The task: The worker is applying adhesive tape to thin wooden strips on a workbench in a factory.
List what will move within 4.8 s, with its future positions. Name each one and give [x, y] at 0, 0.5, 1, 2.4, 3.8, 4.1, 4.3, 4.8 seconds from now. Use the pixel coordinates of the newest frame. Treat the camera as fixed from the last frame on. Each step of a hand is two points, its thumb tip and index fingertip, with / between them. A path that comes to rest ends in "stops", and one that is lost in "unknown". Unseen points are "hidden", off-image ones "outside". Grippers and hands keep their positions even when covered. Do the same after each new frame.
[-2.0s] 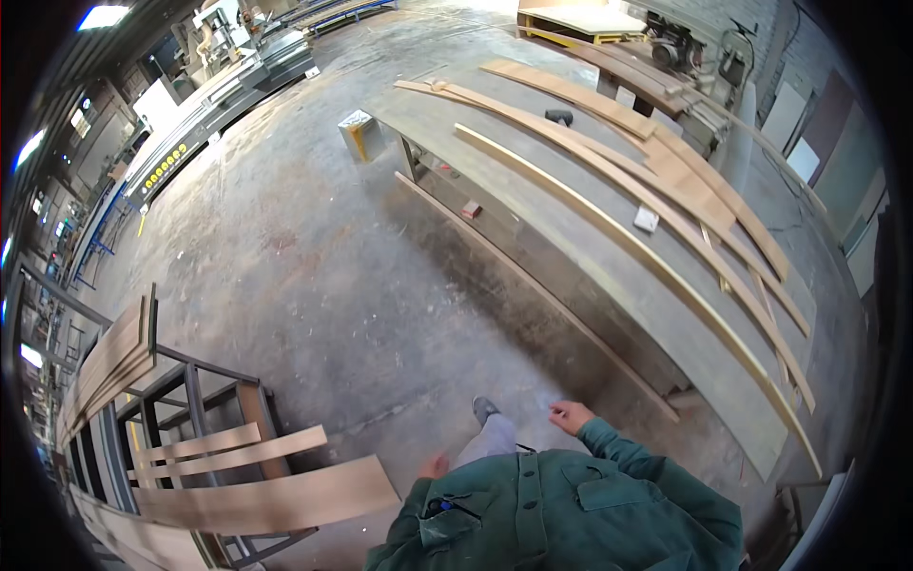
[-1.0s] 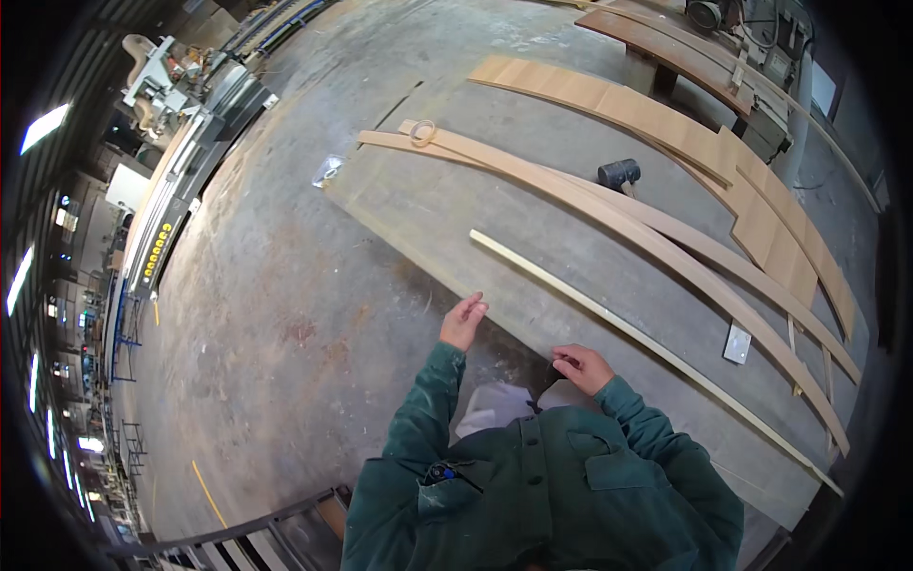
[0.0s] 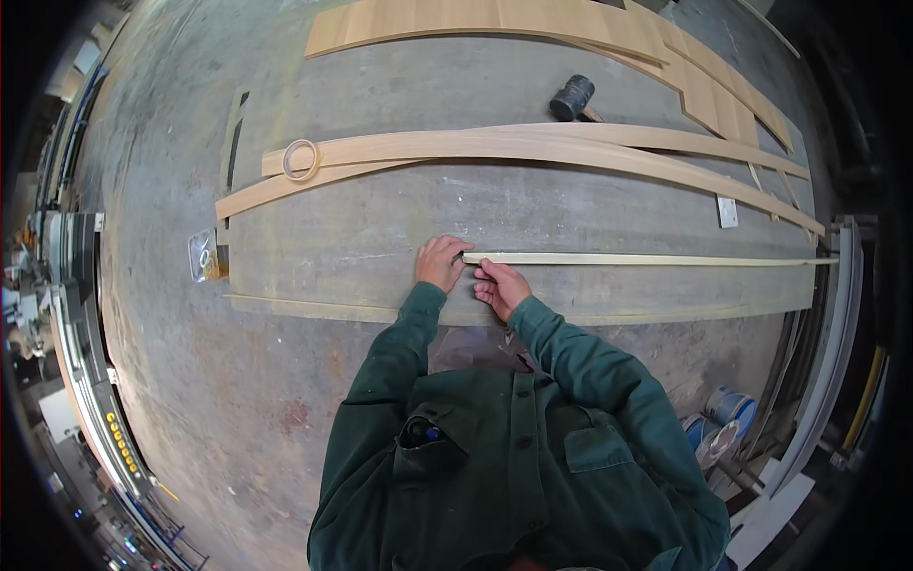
long brass-coloured trim bar: [685, 261] [708, 263] [703, 257] [737, 259] [755, 248] [780, 259] [796, 263] [798, 263]
length of pale yellow masking tape: [682, 260] [703, 262] [794, 329] [729, 273] hidden [827, 318] [803, 280] [798, 270]
left hand: [463, 261]/[469, 247] [468, 259]/[465, 247] [449, 249]/[445, 237] [722, 269]/[719, 268] [719, 245]/[718, 236] [755, 252]/[755, 244] [772, 260]/[773, 252] [774, 262]/[774, 257]
right hand: [487, 259]/[481, 264] [583, 256]/[576, 268] unknown

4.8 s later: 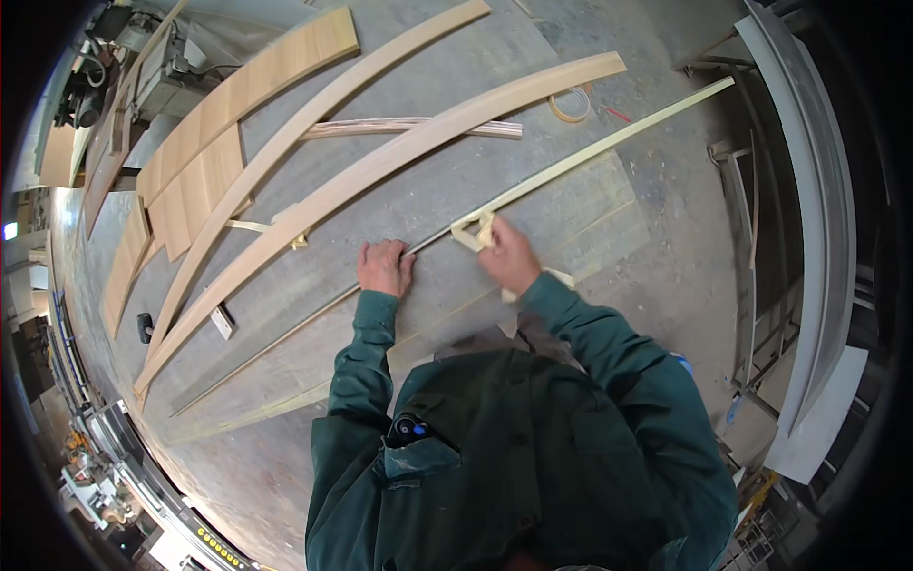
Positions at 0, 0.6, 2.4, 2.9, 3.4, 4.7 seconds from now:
long brass-coloured trim bar: [418, 247] [420, 249] [595, 168] [633, 155] [684, 250] [684, 250]
length of pale yellow masking tape: [478, 233] [511, 180] hidden hidden hidden [791, 192]
left hand: [411, 257]/[404, 249] [408, 255]/[401, 248] [569, 143]/[565, 132] [605, 153]/[602, 142] [700, 100]/[687, 71] [798, 194]/[784, 190]
right hand: [485, 247]/[488, 237] [502, 208]/[506, 178] unknown

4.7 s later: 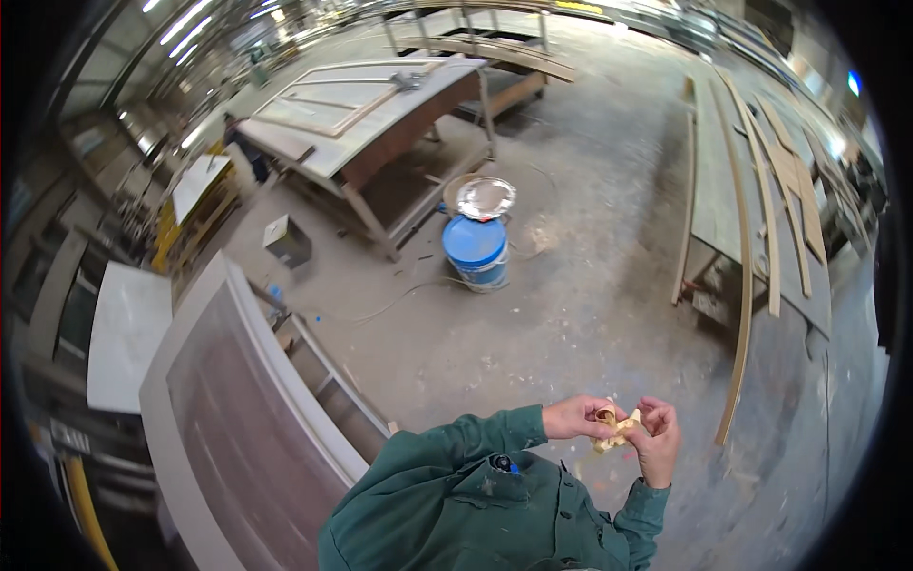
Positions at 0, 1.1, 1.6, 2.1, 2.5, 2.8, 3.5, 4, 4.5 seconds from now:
length of pale yellow masking tape: [615, 428] [565, 368] [556, 398] [512, 362] [527, 395] [529, 366] [572, 249] [594, 197] [606, 126]
left hand: [608, 435]/[626, 417] [554, 379]/[555, 357] [543, 405]/[549, 383] [508, 372]/[504, 356] [513, 399]/[523, 385] [514, 372]/[525, 359] [557, 254]/[564, 244] [585, 196]/[587, 192] [605, 126]/[602, 120]
right hand: [626, 427]/[642, 407] [583, 423]/[586, 433] [581, 392]/[576, 402] [552, 413]/[542, 428] [540, 397]/[544, 386] [546, 353]/[541, 352] [587, 254]/[567, 254] [600, 201]/[599, 184] [623, 131]/[628, 120]

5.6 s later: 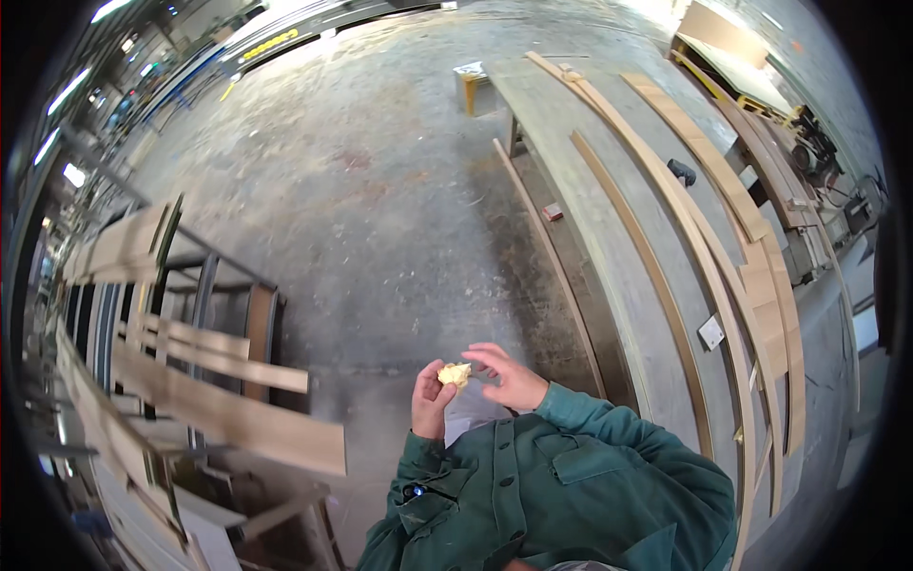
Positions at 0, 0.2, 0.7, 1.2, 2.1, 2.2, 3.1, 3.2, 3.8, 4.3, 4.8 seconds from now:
length of pale yellow masking tape: [455, 375] [451, 303] [489, 218] [501, 177] [526, 182] [519, 182] hidden hidden hidden hidden hidden
thin flexible wood veneer strip: [665, 550] [665, 550] [665, 550] [665, 550] [665, 550] [665, 550] [665, 550] [665, 550] [563, 209] [556, 173] [551, 121]
left hand: [454, 386]/[440, 361] [449, 313]/[440, 286] [431, 211]/[427, 207] [455, 160]/[456, 161] [431, 124]/[435, 128] [434, 122]/[438, 127] [486, 94]/[491, 92] [496, 88]/[501, 85] [478, 76]/[479, 75] [487, 56]/[489, 54] [490, 24]/[494, 21]
right hand: [477, 393]/[465, 354] [454, 322]/[451, 284] [489, 220]/[490, 215] [501, 167]/[505, 184] [533, 178]/[530, 182] [528, 174]/[526, 182] [502, 235]/[504, 240] [509, 257]/[510, 258] [492, 202]/[496, 212] [506, 204]/[509, 213] [526, 166]/[518, 168]

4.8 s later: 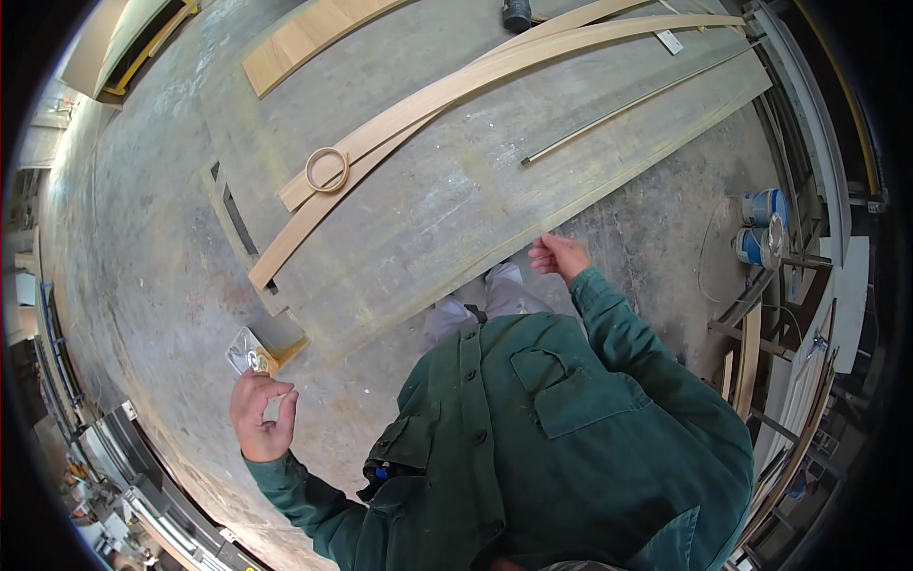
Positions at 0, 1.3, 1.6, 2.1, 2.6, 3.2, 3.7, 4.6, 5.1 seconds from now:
thin flexible wood veneer strip: [571, 203] [660, 181] [649, 157] [576, 124] [545, 121] [539, 95] [597, 114] [700, 116] [759, 78]
left hand: [290, 396]/[283, 390] [211, 354]/[210, 349] [292, 277]/[263, 239] [435, 171]/[409, 125] [583, 224]/[584, 190] [399, 172]/[372, 126] [575, 134]/[574, 130] [496, 155]/[476, 161] [589, 79]/[583, 70]
right hand: [545, 234]/[535, 244] [708, 192]/[692, 162] [748, 187]/[733, 155] [702, 170]/[677, 152] [646, 158]/[615, 157] [666, 82]/[636, 69] [654, 100]/[618, 86] [722, 111]/[712, 103] unknown

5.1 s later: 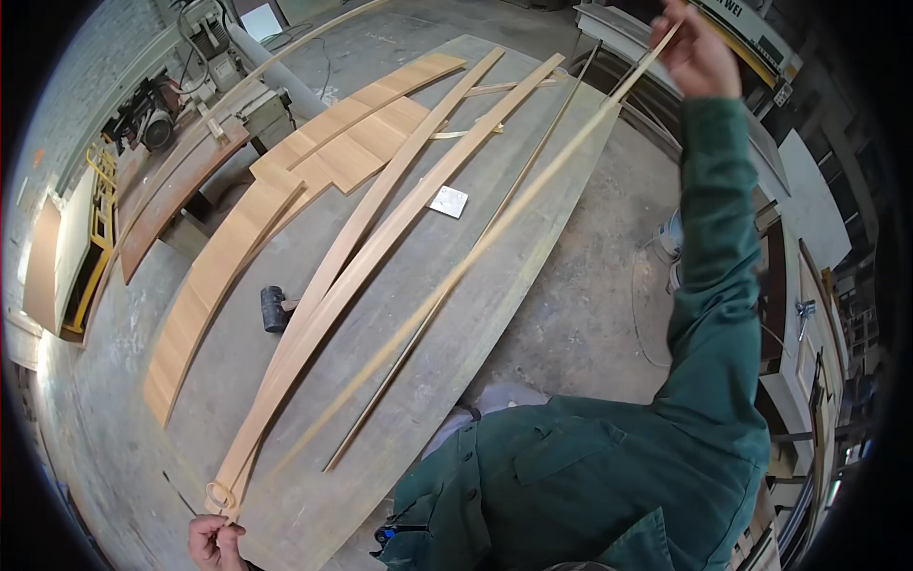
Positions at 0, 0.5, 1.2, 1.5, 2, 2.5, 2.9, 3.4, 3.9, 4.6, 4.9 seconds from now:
thin flexible wood veneer strip: [549, 171] [498, 191] [386, 177] [419, 166] [379, 179] [341, 220] [313, 263] [329, 262] stops
left hand: [229, 533]/[225, 526] [266, 499]/[262, 494] [427, 381]/[420, 378] [371, 410]/[362, 403] [335, 437]/[329, 434] [354, 429]/[350, 427] [331, 467]/[331, 464] [330, 475]/[328, 474] stops
right hand: [670, 5]/outside [593, 42]/[574, 39] [447, 370]/[413, 364] [413, 335]/[402, 333] [411, 309]/[382, 293] [365, 410]/[355, 412] [355, 430]/[353, 427] [353, 440]/[354, 437] stops

